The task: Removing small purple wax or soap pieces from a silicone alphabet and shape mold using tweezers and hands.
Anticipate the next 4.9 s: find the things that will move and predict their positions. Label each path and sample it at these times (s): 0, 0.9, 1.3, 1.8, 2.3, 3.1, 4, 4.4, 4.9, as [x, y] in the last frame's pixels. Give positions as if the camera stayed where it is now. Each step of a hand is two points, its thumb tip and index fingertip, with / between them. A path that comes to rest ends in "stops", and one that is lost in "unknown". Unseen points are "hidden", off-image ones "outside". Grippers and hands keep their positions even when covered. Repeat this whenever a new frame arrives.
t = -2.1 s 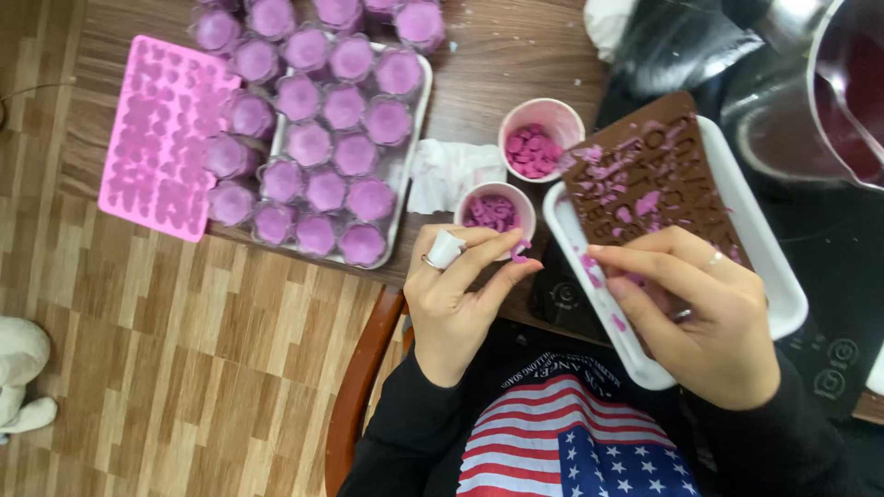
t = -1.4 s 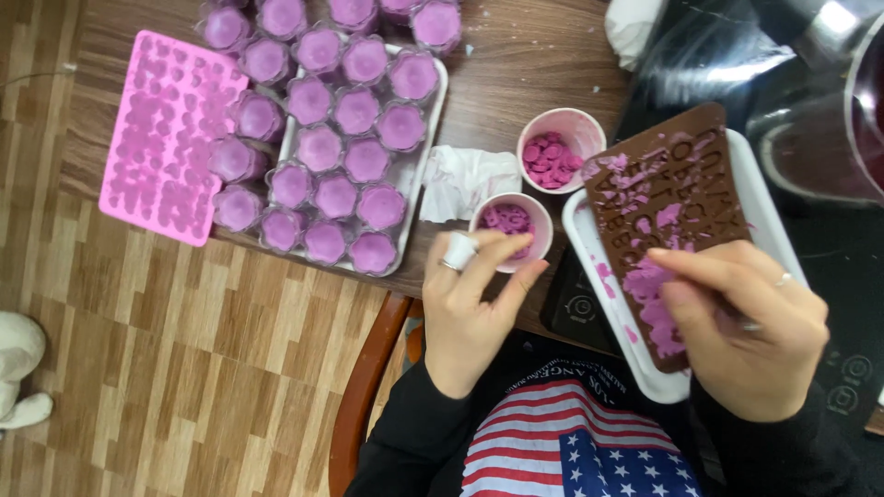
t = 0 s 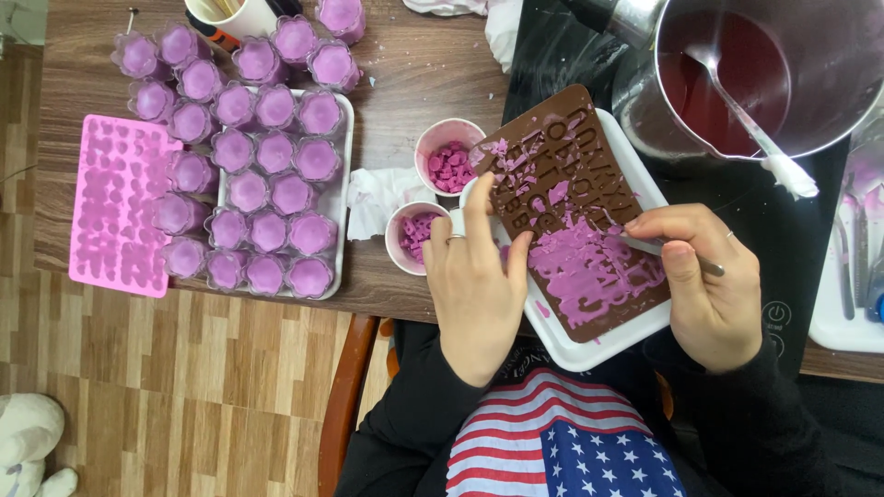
brown silicone alphabet mold: [570, 214] [593, 223] [598, 224] [581, 217] [575, 221] [595, 203] [615, 188] [636, 188] [656, 192]
curved metal tweezers: [667, 253] [668, 249] [670, 246] [659, 257] [672, 245] [723, 253] [724, 306] [721, 298] [692, 307]
left hand: [525, 233]/[482, 170] [548, 217]/[532, 200] [553, 253]/[549, 185] [555, 276]/[518, 194] [541, 261]/[509, 190] [543, 266]/[511, 208] [559, 251]/[508, 201] [553, 244]/[514, 199] [563, 240]/[533, 189]
right hand: [667, 238]/[642, 232] [673, 231]/[644, 228] [679, 228]/[650, 231] [627, 255]/[634, 239] [643, 240]/[642, 229] [702, 241]/[690, 236] [689, 299]/[690, 293] [682, 291]/[683, 286] [652, 305]/[656, 298]

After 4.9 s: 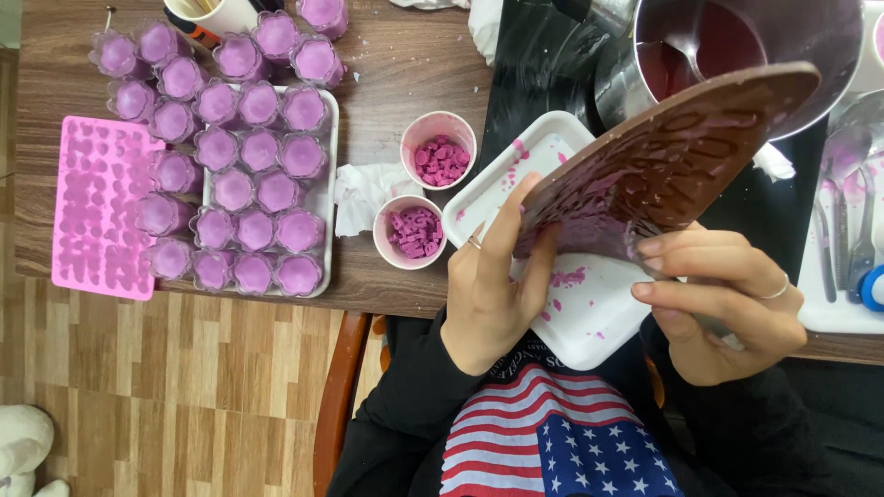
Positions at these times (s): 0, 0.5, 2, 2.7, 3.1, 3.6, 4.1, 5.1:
brown silicone alphabet mold: [642, 177] [628, 194] [670, 230] [634, 181] [636, 192] [639, 200] [649, 194] [568, 194]
curved metal tweezers: [681, 293] [652, 300] [660, 311] [716, 268] [696, 275] [714, 281] [702, 288] [718, 255]
left hand: [552, 230]/[519, 177] [572, 234]/[554, 195] [560, 240]/[571, 205] [530, 212]/[540, 182] [567, 208]/[557, 181] [578, 211]/[569, 188] [603, 215]/[593, 177] [527, 220]/[510, 183]
right hand: [642, 292]/[645, 284] [624, 310]/[623, 299] [633, 322]/[633, 314] [707, 274]/[697, 253] [676, 270]/[670, 258] [680, 271]/[675, 255] [675, 284]/[671, 274] [674, 258]/[685, 220]

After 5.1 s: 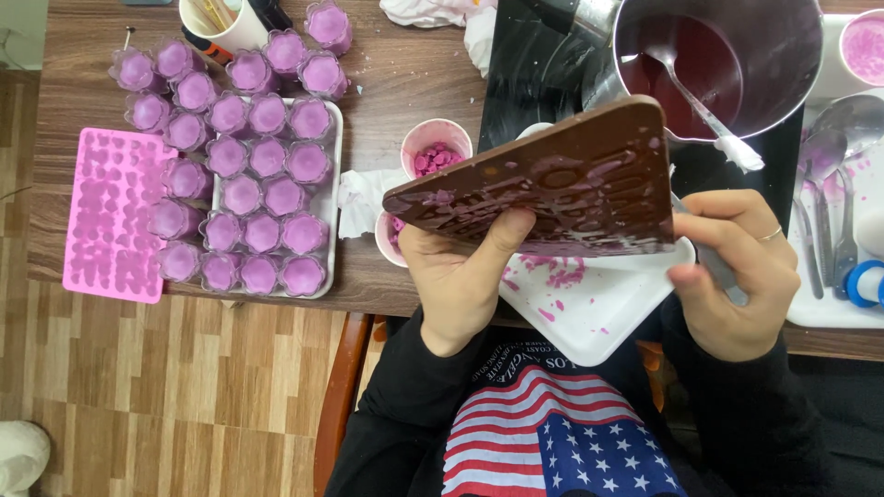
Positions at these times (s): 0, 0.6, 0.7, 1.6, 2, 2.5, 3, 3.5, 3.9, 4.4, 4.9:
brown silicone alphabet mold: [559, 193] [603, 203] [610, 210] [606, 199] [610, 196] [598, 191] [609, 197] [628, 205] [631, 197] [635, 203] [630, 222]
curved metal tweezers: [704, 251] [771, 229] [773, 223] [724, 228] [727, 232] [693, 226] [714, 226] [728, 218] [740, 225] [744, 228] [783, 206]
white tray with purple scraps: [569, 257] [569, 257] [569, 257] [569, 257] [569, 257] [569, 257] [569, 257] [619, 252] stops
left hand: [522, 218]/[505, 184] [510, 218]/[512, 187] [500, 210]/[509, 186] [544, 210]/[547, 173] [547, 215]/[546, 182] [538, 212]/[546, 179] [528, 207]/[530, 175] [545, 254]/[538, 223] [557, 245]/[552, 221] [564, 240]/[559, 208] [534, 189]/[582, 177]
right hand: [663, 255]/[672, 219] [714, 231]/[726, 226] [712, 226]/[725, 222] [656, 226]/[683, 212] [658, 229]/[686, 217] [635, 229]/[654, 215] [654, 225]/[675, 214] [666, 214]/[687, 210] [673, 218]/[701, 212] [682, 224]/[708, 218] [712, 216]/[735, 204]

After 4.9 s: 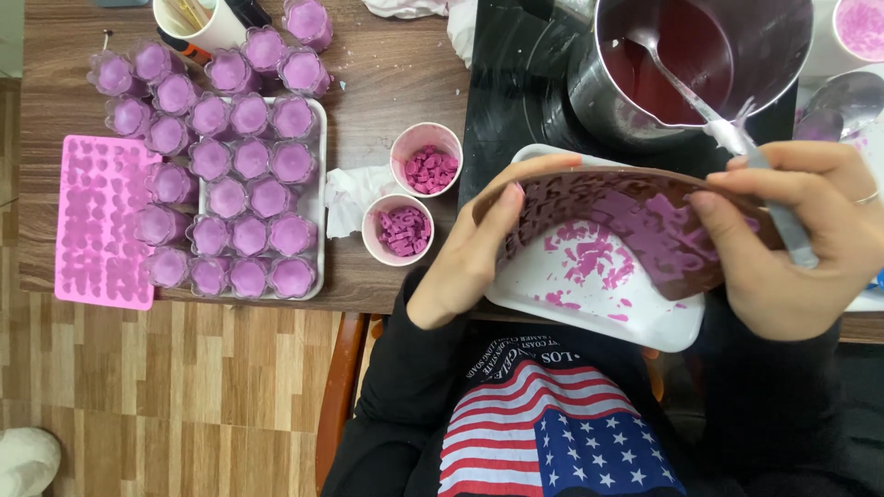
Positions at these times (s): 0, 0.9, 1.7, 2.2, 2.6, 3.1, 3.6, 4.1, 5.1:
brown silicone alphabet mold: [619, 214] [605, 200] [600, 202] [604, 199] stops
curved metal tweezers: [773, 193] [700, 253] [673, 254] [641, 246] [633, 242] [617, 244] [608, 245] [608, 248] [564, 269]
left hand: [518, 184]/[568, 170] [516, 166]/[568, 169] [516, 166]/[569, 166] [524, 166]/[579, 169] stops
right hand: [702, 205]/[725, 192] [705, 260]/[726, 242] [637, 262]/[640, 234] [611, 252]/[618, 230] [609, 254]/[605, 227] [595, 247]/[597, 233] [584, 242]/[589, 229] [582, 248]/[585, 230] [586, 289]/[583, 273]

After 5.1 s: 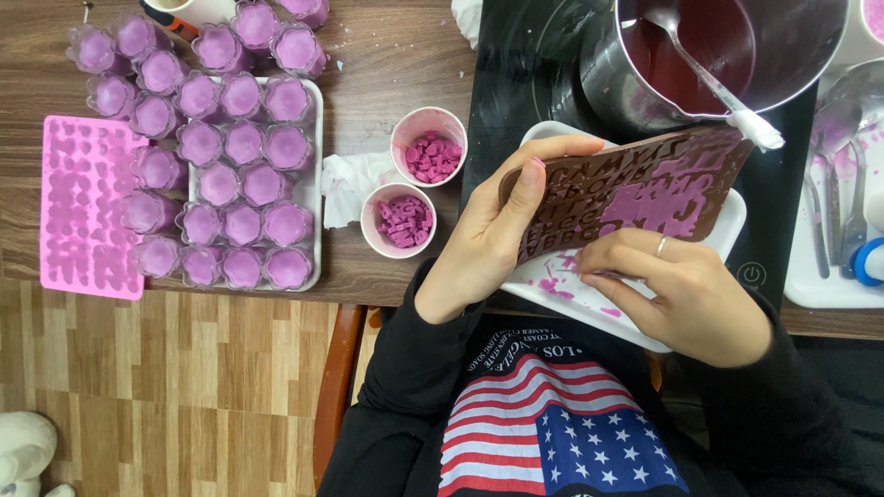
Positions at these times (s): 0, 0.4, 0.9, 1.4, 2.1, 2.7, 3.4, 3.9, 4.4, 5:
curved metal tweezers: [569, 265] [574, 250] [570, 253] [566, 270] [615, 253] [569, 251] [563, 263] [570, 254] [564, 264] [565, 263]
right hand: [591, 286]/[589, 269] [596, 268]/[598, 251] [594, 270]/[590, 255] [593, 291]/[588, 277] [609, 263]/[608, 247] [594, 272]/[590, 257] [589, 276]/[582, 259] [595, 273]/[591, 259] [588, 277]/[584, 263] [587, 275]/[582, 260]

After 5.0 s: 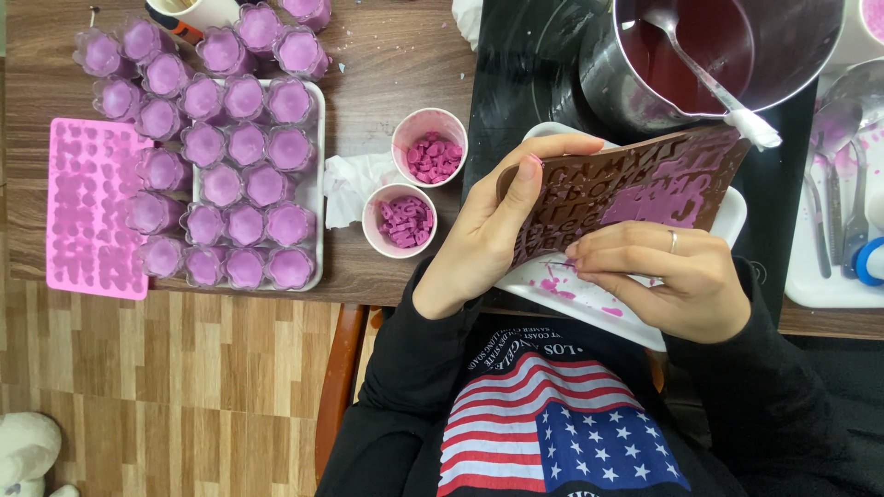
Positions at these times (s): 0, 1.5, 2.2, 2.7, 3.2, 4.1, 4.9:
curved metal tweezers: [564, 262] [590, 249] [608, 264] [609, 240] [602, 240] [601, 244] [595, 245]
right hand: [586, 274]/[581, 259] [600, 265]/[599, 250] [604, 275]/[600, 260] [628, 250]/[628, 237] [614, 255]/[613, 242] [616, 257]/[616, 245] [608, 260]/[607, 245]

